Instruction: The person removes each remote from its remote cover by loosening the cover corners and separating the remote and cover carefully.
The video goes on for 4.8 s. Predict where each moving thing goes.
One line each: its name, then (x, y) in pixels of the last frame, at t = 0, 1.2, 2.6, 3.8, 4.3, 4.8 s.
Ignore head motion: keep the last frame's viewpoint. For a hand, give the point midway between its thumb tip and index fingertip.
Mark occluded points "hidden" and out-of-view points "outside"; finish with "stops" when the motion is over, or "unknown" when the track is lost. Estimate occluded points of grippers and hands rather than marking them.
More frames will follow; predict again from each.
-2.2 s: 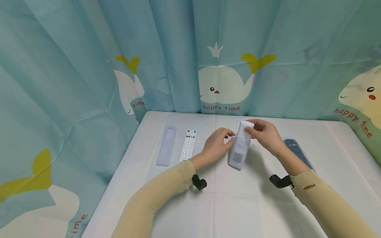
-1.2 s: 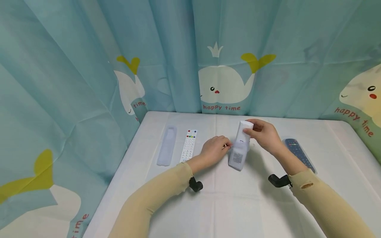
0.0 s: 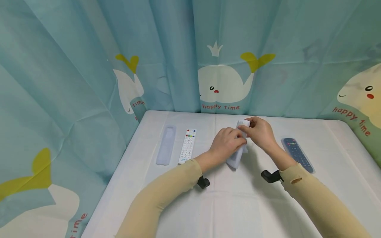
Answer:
translucent silicone remote cover: (236, 158) (238, 156) (237, 157) (235, 150) (234, 156) (235, 156)
left hand: (245, 143) (238, 148) (230, 151) (229, 148) (233, 149) (237, 153)
right hand: (243, 124) (245, 125) (246, 127) (251, 118) (244, 122) (243, 124)

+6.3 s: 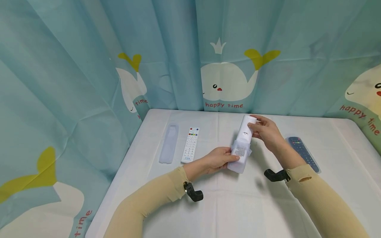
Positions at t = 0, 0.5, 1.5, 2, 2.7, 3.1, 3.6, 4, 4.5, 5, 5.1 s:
translucent silicone remote cover: (239, 157) (237, 159) (239, 159) (239, 159) (240, 162) (241, 165) (240, 164) (240, 165) stops
right hand: (250, 119) (247, 121) (244, 124) (245, 122) (247, 120) (247, 120) (246, 122) (246, 122) (248, 118) stops

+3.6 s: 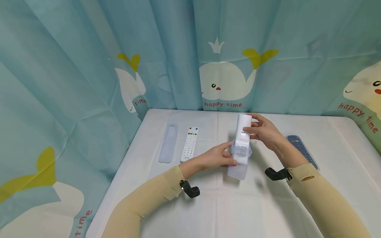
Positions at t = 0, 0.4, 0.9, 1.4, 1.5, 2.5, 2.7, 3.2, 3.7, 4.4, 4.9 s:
translucent silicone remote cover: (239, 163) (239, 164) (238, 164) (236, 164) (236, 164) (235, 165) (235, 164) (233, 164) (234, 168) (231, 168) (231, 168)

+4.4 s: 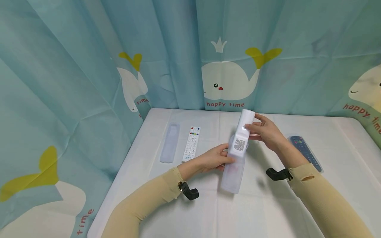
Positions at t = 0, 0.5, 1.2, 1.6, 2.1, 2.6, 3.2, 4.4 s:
white remote control: (243, 132) (242, 133) (257, 115) (254, 119) (247, 126) (240, 137) (236, 146) (237, 149)
translucent silicone remote cover: (233, 169) (233, 169) (229, 167) (226, 163) (219, 159) (214, 156) (214, 154) (215, 152)
left hand: (235, 154) (235, 154) (230, 156) (226, 153) (219, 150) (213, 148) (212, 145) (214, 143)
right hand: (249, 119) (247, 124) (263, 110) (259, 114) (251, 129) (247, 139) (243, 149) (243, 155)

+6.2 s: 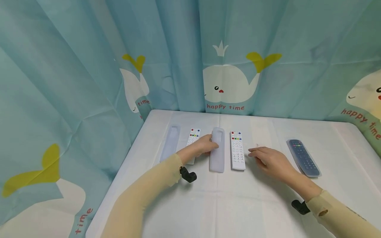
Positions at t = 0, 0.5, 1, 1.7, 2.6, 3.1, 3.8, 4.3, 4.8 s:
dark remote in translucent cover: (304, 157) (304, 157) (304, 157) (304, 157) (304, 157) (297, 159) (293, 160) (282, 153) (273, 146)
left hand: (215, 142) (212, 139) (219, 140) (263, 155) (280, 160) (288, 165) (287, 162) (279, 152) (269, 143)
right hand: (253, 158) (255, 159) (262, 155) (291, 145) unknown

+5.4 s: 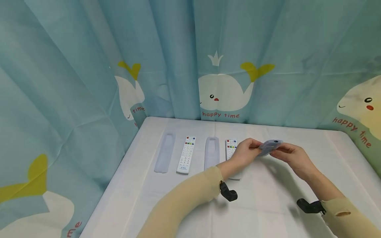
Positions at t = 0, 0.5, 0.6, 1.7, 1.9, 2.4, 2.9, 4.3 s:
dark remote in translucent cover: (268, 147) (268, 148) (269, 150) (269, 167) (268, 168) (264, 168) (262, 162) (261, 161)
left hand: (263, 148) (263, 149) (263, 150) (264, 163) (263, 164) (260, 158) (259, 151) (261, 151)
right hand: (271, 150) (270, 151) (271, 152) (269, 157) (268, 158) (267, 157) (267, 153) (269, 144)

